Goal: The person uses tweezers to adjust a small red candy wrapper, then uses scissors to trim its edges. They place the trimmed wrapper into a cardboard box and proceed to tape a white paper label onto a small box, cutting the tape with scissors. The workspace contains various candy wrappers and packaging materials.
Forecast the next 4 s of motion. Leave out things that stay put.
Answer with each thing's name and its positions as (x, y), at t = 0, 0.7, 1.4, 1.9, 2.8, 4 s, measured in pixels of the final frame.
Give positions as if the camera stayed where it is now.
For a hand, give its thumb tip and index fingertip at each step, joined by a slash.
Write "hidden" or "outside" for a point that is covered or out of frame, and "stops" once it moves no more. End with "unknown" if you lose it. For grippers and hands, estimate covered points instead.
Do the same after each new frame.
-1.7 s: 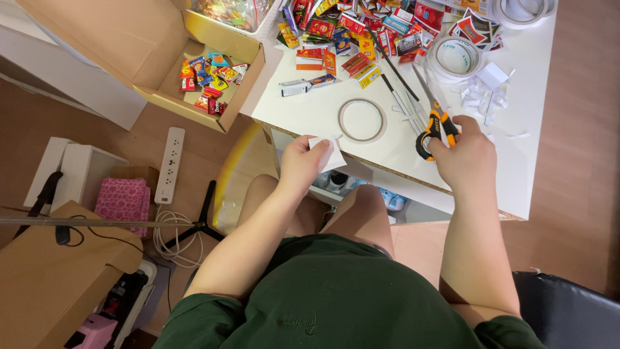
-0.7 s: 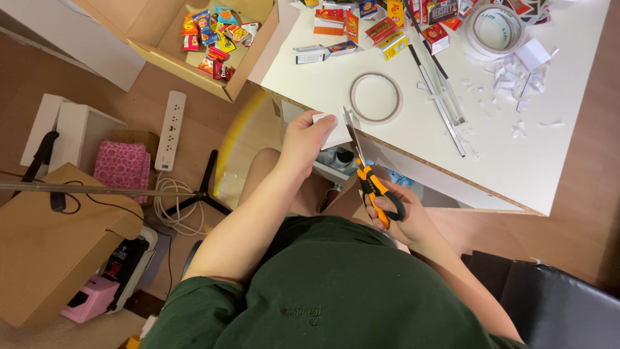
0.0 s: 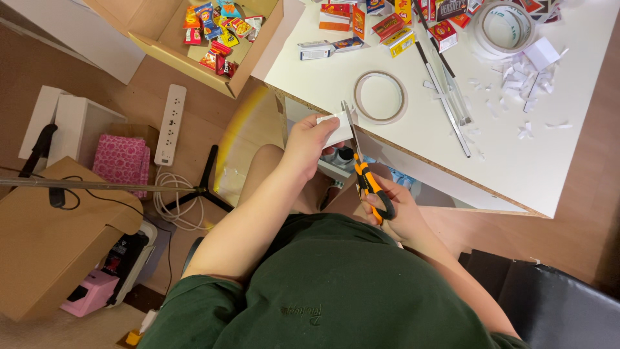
orange and black scissors: (361, 167) (372, 170) (395, 181) (403, 119) (403, 121) (366, 173)
small folded white paper: (336, 128) (329, 120) (365, 128) (348, 172) (345, 141) (344, 129)
left hand: (337, 120)/(339, 123) (329, 116)/(330, 107) (368, 119)/(371, 116) (359, 156)/(354, 157) (358, 154)/(352, 156) (350, 139)/(347, 157)
right hand: (366, 196)/(364, 175) (414, 191)/(367, 186) (412, 226)/(375, 191) (370, 167)/(389, 127) (367, 154)/(389, 122) (349, 222)/(350, 164)

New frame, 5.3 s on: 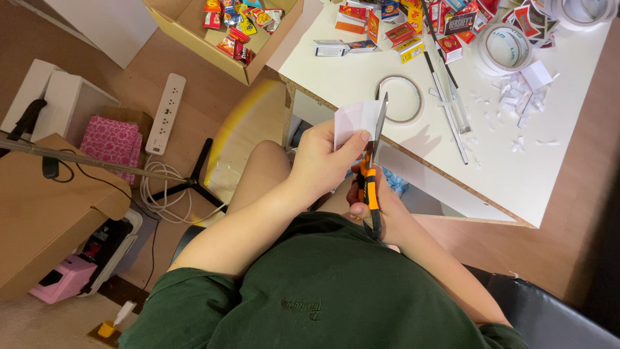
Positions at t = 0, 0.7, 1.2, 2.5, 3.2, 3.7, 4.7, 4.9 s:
orange and black scissors: (370, 165) (371, 164) (371, 165) (389, 162) (383, 159) (377, 164) (383, 161) (386, 161)
small folded white paper: (356, 123) (357, 124) (357, 124) (364, 105) (357, 84) stops
left hand: (361, 135)/(356, 149) (364, 134)/(356, 152) (363, 137)/(356, 151) (361, 114)/(351, 123) (352, 82)/(354, 71) (360, 131)/(356, 131) (317, 88)/(315, 89) (319, 93)/(318, 94)
right hand: (350, 207)/(353, 172) (350, 205)/(353, 174) (351, 206)/(354, 176) (360, 195)/(381, 163) (361, 192)/(386, 159) (359, 192)/(389, 154) (361, 191)/(394, 157) (362, 188)/(396, 155)

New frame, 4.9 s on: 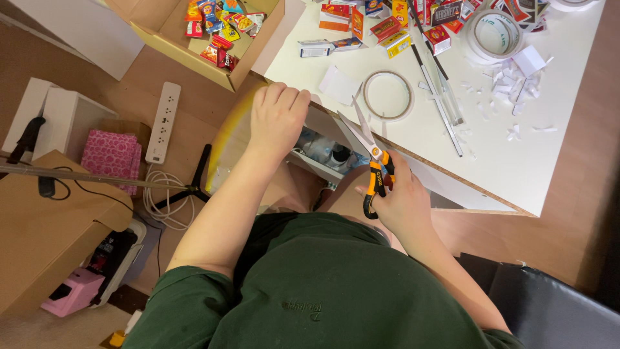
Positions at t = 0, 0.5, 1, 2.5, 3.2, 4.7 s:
orange and black scissors: (376, 160) (412, 133) (446, 113) (513, 111) (513, 109) (474, 94)
long white strip: (440, 110) (440, 110) (440, 110) (440, 110) (446, 103) (451, 94)
left hand: (305, 96)/(304, 97) (312, 123)/(308, 107) (336, 143)/(344, 124) (413, 75)/(417, 80) (413, 61)/(403, 61) (430, 89)/(437, 85)
right hand: (353, 189)/(386, 153) (394, 169)/(427, 132) (449, 153)/(461, 116) (483, 137)/(520, 122) (481, 140)/(522, 122) (451, 126)/(484, 105)

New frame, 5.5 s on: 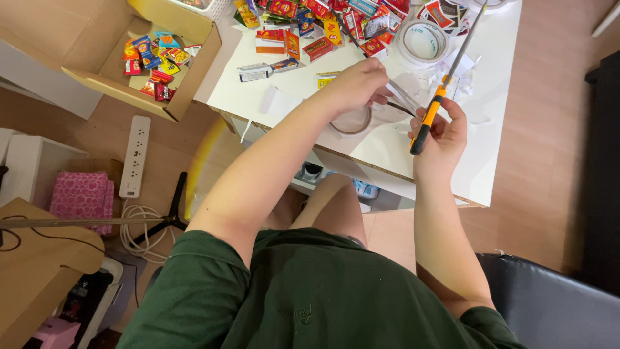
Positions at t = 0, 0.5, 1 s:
orange and black scissors: (441, 92) (425, 94) (364, 87)
long white strip: (404, 95) (373, 53) (322, 108)
thin black strip: (398, 108) (380, 102) (380, 102)
left hand: (384, 77)/(384, 81) (341, 48)/(340, 52) (278, 135)/(274, 134)
right hand: (417, 124)/(440, 102) (407, 129)/(428, 102) (366, 122)/(385, 81)

